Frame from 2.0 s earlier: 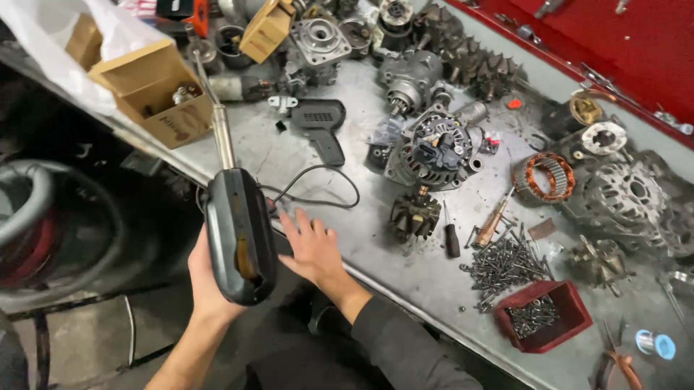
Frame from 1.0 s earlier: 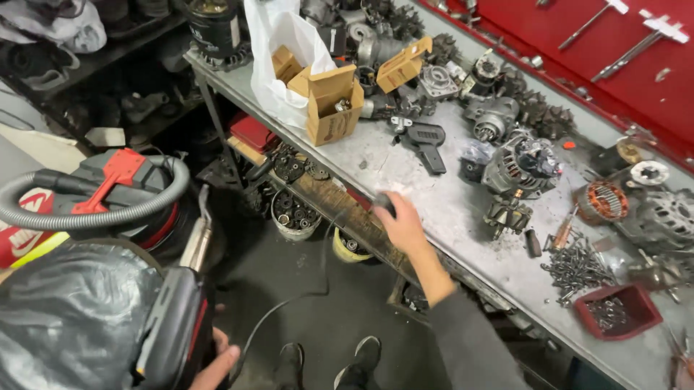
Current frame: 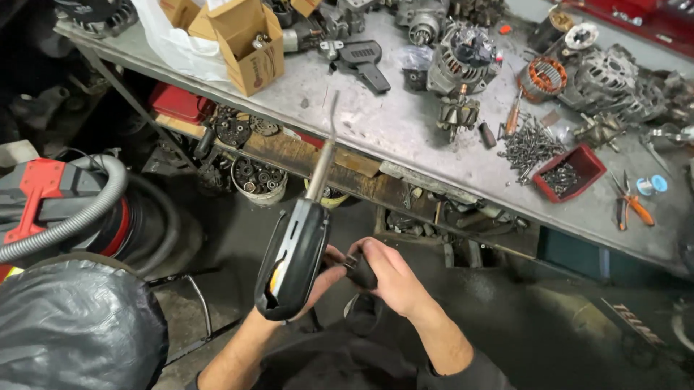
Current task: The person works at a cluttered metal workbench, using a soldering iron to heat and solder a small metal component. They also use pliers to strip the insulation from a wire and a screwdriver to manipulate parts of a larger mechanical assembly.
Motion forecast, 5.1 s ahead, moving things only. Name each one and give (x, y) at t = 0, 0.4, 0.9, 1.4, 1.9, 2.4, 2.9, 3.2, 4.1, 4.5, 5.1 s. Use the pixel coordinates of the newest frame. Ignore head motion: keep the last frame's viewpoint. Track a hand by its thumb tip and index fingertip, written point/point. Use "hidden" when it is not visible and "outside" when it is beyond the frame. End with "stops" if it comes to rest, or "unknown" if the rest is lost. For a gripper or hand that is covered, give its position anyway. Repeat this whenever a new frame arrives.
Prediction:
black soldering gun with red label: (295, 249) (327, 274) (306, 265) (310, 274) (247, 277) (245, 296) (282, 315) (272, 313) (278, 310) (302, 264) (370, 158)
black power plug with cord: (361, 271) (359, 275) (357, 279) (357, 294) (423, 212) (410, 193) (408, 190) (407, 192) (408, 194) (408, 192) (452, 223)
left hand: (341, 273)/(338, 258) (332, 284)/(332, 245) (339, 284)/(335, 276) (335, 294)/(328, 285) (276, 309)/(268, 297) (268, 320)/(251, 299) (279, 345)/(263, 305) (270, 345)/(263, 311) (276, 338)/(267, 309) (299, 279)/(289, 253) (349, 168)/(352, 146)
right hand: (368, 243)/(352, 258) (354, 258)/(341, 262) (354, 259)/(355, 282) (360, 269)/(353, 281) (414, 213)/(425, 211) (398, 193)/(414, 197) (396, 185)/(413, 194) (393, 212)/(420, 207) (409, 196)/(403, 200) (412, 194)/(401, 199) (451, 233)/(450, 219)

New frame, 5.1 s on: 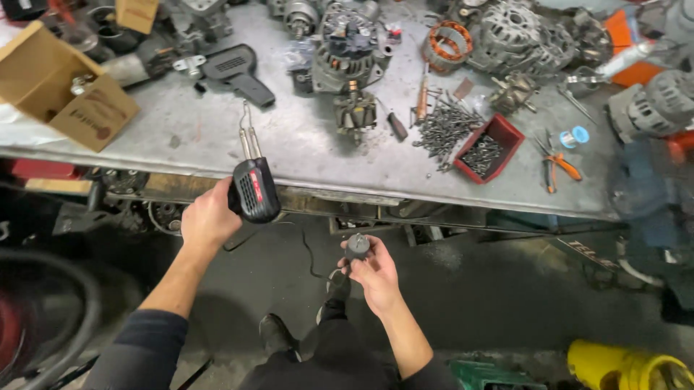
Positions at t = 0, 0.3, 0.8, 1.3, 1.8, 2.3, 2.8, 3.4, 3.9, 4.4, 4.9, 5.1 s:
black soldering gun with red label: (255, 188) (273, 173) (283, 168) stops
black power plug with cord: (357, 247) (375, 245) (385, 236) (343, 230) (307, 258) (330, 255) (355, 247) (381, 191) (334, 209) (327, 213) (331, 219) (333, 224)
orange-handled pliers: (554, 161) (554, 161) (554, 161) (554, 161) (554, 161) (554, 161) (557, 187) (440, 196) (393, 205) (376, 203) (370, 232) (372, 236)
left hand: (231, 208)/(229, 180) (254, 196)/(246, 168) (260, 189)/(259, 157) (346, 239)/(352, 207) (302, 261)/(305, 248) (336, 262)/(340, 244) (371, 261)/(366, 256) (397, 211)/(387, 202) (352, 232)/(346, 220) (344, 237)/(337, 226) (351, 240)/(343, 235) (354, 245)/(347, 237)
right hand: (356, 260)/(357, 240) (372, 261)/(374, 239) (382, 250)/(382, 229) (375, 232)/(368, 224) (321, 265)/(327, 275) (410, 217)/(417, 225) (551, 202)/(569, 182) (446, 204)/(437, 180) (416, 217)/(390, 191) (400, 212)/(376, 192) (370, 245)/(369, 229) (369, 248)/(372, 238)

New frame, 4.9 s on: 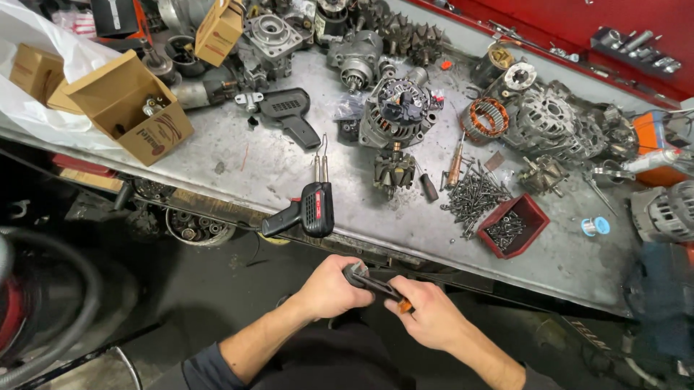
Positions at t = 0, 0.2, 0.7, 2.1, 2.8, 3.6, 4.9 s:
black power plug with cord: (356, 274) (357, 279) (356, 283) stops
left hand: (371, 298)/(365, 291) (374, 303)/(368, 294) (375, 308)/(366, 298) (379, 309)/(368, 299) (347, 252)/(368, 276) (335, 259)/(363, 289) (345, 264)/(354, 253)
right hand: (388, 306)/(390, 290) (387, 309)/(391, 299) (384, 313)/(386, 303) (378, 314)/(383, 310) (407, 304)/(395, 279) (385, 305)/(392, 301) (386, 309)/(390, 303)

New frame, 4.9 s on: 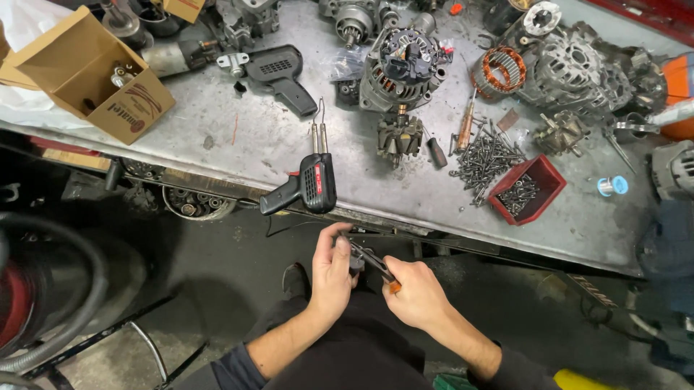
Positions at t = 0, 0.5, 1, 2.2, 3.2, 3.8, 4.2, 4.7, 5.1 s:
black soldering gun with red label: (316, 182) (316, 182) (316, 182) (316, 182) (316, 182) (316, 182) (312, 182) (308, 199) (284, 233)
black power plug with cord: (354, 261) (358, 254) (338, 259) (350, 246) (353, 262) (345, 235) stops
orange-handled pliers: (383, 272) (382, 256) (585, 213) (580, 254) (576, 267) stops
left hand: (344, 240)/(353, 228) (338, 232)/(356, 233) (323, 225)/(349, 244) (368, 257)/(353, 238) (343, 263)/(352, 256) (292, 219)/(283, 191) (282, 204)/(284, 171) (282, 216)/(283, 188) (271, 261)/(260, 224)
right hand: (388, 283)/(393, 278) (373, 270)/(372, 262) (560, 221)/(584, 223) (568, 251)/(591, 259) (362, 270)/(349, 267) (352, 242)/(338, 244) (353, 238)/(338, 237) (355, 236)/(344, 237) (384, 256)/(379, 253)

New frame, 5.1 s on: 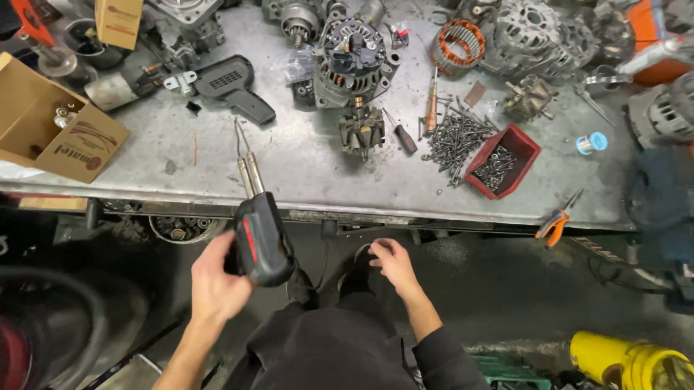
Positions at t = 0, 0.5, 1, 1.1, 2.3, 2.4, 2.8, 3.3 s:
black soldering gun with red label: (261, 236) (254, 266) (286, 276) (333, 269) (677, 347) (676, 335) (616, 287) (574, 357)
left hand: (252, 266)/(236, 231) (254, 291)/(240, 257) (284, 304)/(269, 268) (321, 313)/(300, 261) (334, 301)/(336, 290) (306, 305)/(304, 295) (294, 334)/(286, 306) (370, 314)/(371, 290)
right hand: (373, 245)/(370, 244) (328, 234)/(321, 244) (307, 317)/(306, 249) (303, 349)/(307, 269) (640, 350)/(669, 297) (633, 335)/(656, 287) (590, 342)/(593, 251) outside/(547, 346)

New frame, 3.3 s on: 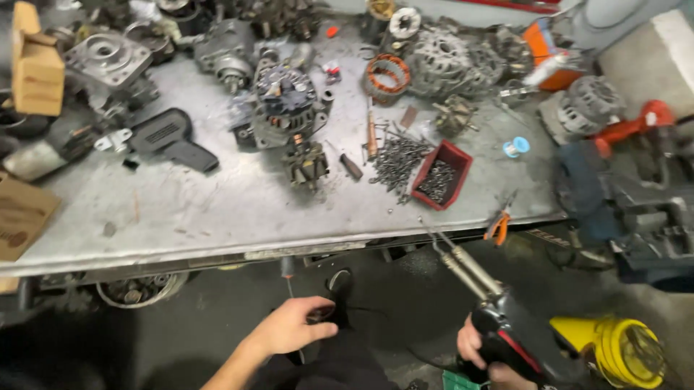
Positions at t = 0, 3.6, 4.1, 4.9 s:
black soldering gun with red label: (518, 334) hidden (492, 329) (421, 317)
blue solder wire spool: (515, 147) (379, 329) (286, 318) (366, 346)
left hand: (335, 334)/(335, 308) (364, 308)/(366, 312) (284, 290)/(276, 289) (359, 307)/(356, 302)

